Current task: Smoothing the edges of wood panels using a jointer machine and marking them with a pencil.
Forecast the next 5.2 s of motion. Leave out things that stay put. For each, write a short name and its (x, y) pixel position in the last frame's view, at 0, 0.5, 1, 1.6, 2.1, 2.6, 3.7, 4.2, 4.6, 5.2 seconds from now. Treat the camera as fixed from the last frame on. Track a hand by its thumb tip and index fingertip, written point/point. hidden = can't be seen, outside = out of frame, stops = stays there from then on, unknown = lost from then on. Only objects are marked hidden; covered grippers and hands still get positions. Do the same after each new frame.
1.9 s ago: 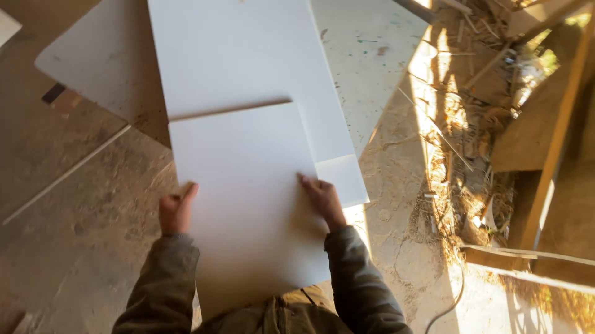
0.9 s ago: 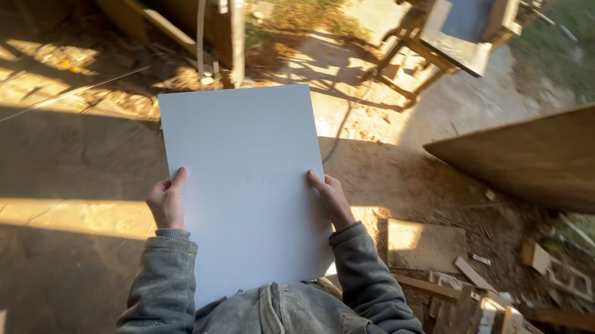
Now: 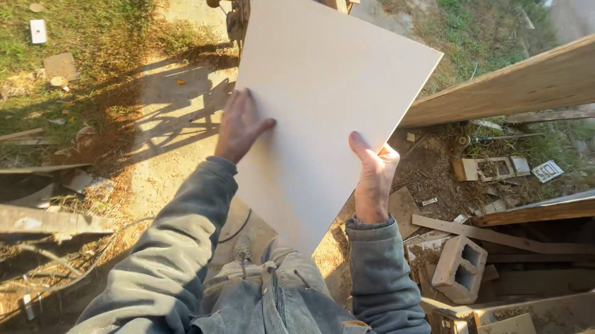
small white wood panel: (321, 107) outside outside outside outside outside outside outside outside outside
left hand: (275, 124)/(245, 91) (347, 83)/(332, 40) (349, 42)/(339, 4) (348, 27)/outside (351, 12)/outside (345, 5)/outside outside outside outside outside
right hand: (353, 136)/(350, 131) outside outside outside outside outside outside outside outside outside

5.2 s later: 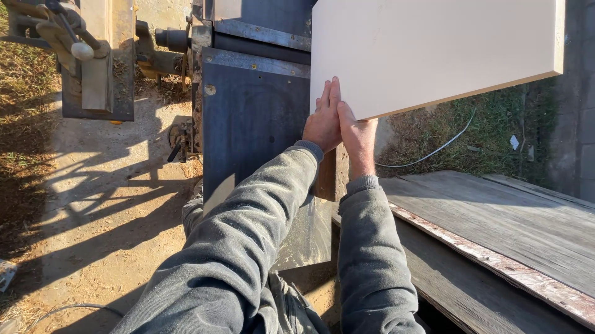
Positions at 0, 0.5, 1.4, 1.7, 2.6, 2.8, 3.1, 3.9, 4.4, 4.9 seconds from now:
small white wood panel: (423, 46) (427, 36) outside outside outside outside outside (430, 313) outside outside
left hand: (352, 118)/(332, 79) (354, 105)/(333, 64) (355, 68)/(334, 22) (358, 55)/(335, 9) (359, 27)/outside (358, 27)/outside (370, 40)/outside (386, 225)/(369, 227) outside outside
right hand: (342, 104)/(346, 97) (344, 90)/(347, 81) (346, 45)/(349, 42) (345, 34)/(349, 30) (349, 2)/outside outside outside outside outside outside

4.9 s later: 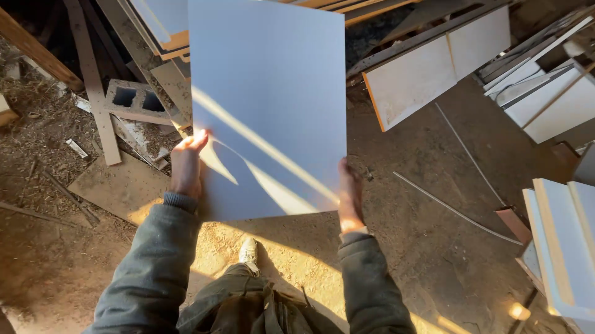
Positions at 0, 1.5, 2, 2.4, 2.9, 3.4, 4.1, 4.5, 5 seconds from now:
small white wood panel: (268, 111) outside outside outside outside outside outside outside outside
left hand: (201, 140)/(207, 147) (302, 3)/outside outside (300, 1)/outside (306, 7)/outside (303, 6)/outside (304, 6)/outside (314, 4)/outside outside
right hand: (343, 163)/(337, 176) outside outside outside (326, 2)/outside (328, 1)/outside outside outside outside

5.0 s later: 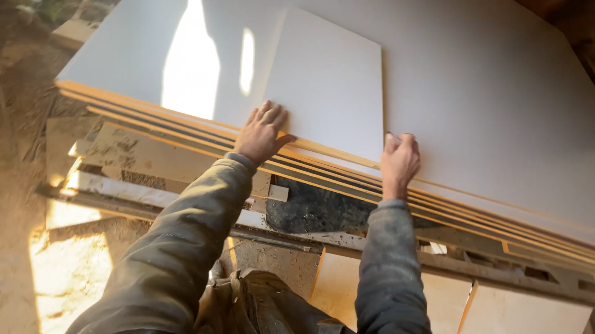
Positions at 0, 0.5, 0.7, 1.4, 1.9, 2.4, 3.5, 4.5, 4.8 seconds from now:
green pencil: (404, 151) (387, 152) hidden hidden hidden hidden hidden hidden hidden
left hand: (296, 142)/(286, 111) (232, 204)/(222, 187) (180, 274)/(173, 268) outside outside outside outside outside outside
right hand: (379, 139)/(391, 138) (312, 145)/(318, 126) (235, 189)/(234, 179) outside outside outside outside outside outside

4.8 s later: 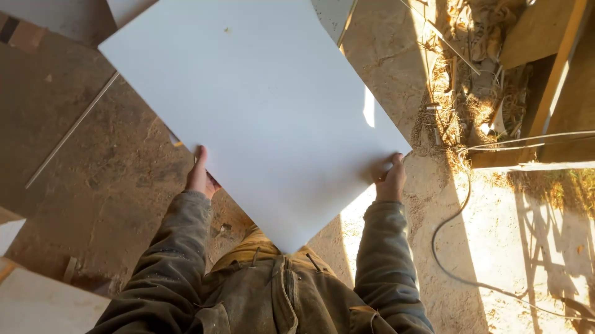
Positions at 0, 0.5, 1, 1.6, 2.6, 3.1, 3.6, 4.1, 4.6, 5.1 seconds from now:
large white wood panel: (256, 102) (263, 105) (392, 132) outside outside outside outside outside outside outside
left hand: (206, 147)/(215, 154) (179, 122)/(186, 129) (298, 121)/(303, 121) (500, 207)/(508, 216) outside outside outside outside outside outside
right hand: (401, 153)/(391, 156) (413, 160)/(399, 161) (526, 269)/(505, 257) outside unknown

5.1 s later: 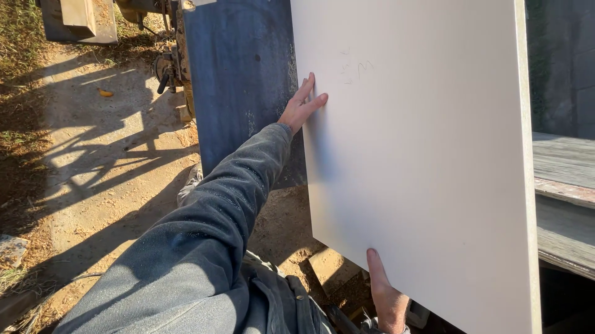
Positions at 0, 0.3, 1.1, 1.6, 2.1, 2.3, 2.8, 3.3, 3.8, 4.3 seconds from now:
large white wood panel: (414, 130) (416, 120) (420, 103) (422, 88) (420, 72) (421, 62) (416, 46) (413, 26) outside outside
left hand: (326, 96)/(311, 74) (325, 89)/(310, 68) (323, 75)/(310, 57) (321, 69)/(308, 53) (320, 56)/(306, 44) (319, 52)/(305, 38) (319, 45)/(305, 32) (320, 41)/(307, 29) (320, 36)/(306, 27) (323, 31)/(306, 23)
right hand: (371, 255)/(386, 248) (371, 247)/(386, 239) (371, 228)/(385, 220) (370, 204)/(382, 196) (365, 166)/(382, 154) (364, 147)/(382, 136) (362, 116)/(377, 107) (359, 71)/(371, 62) (357, 35)/(366, 28) outside

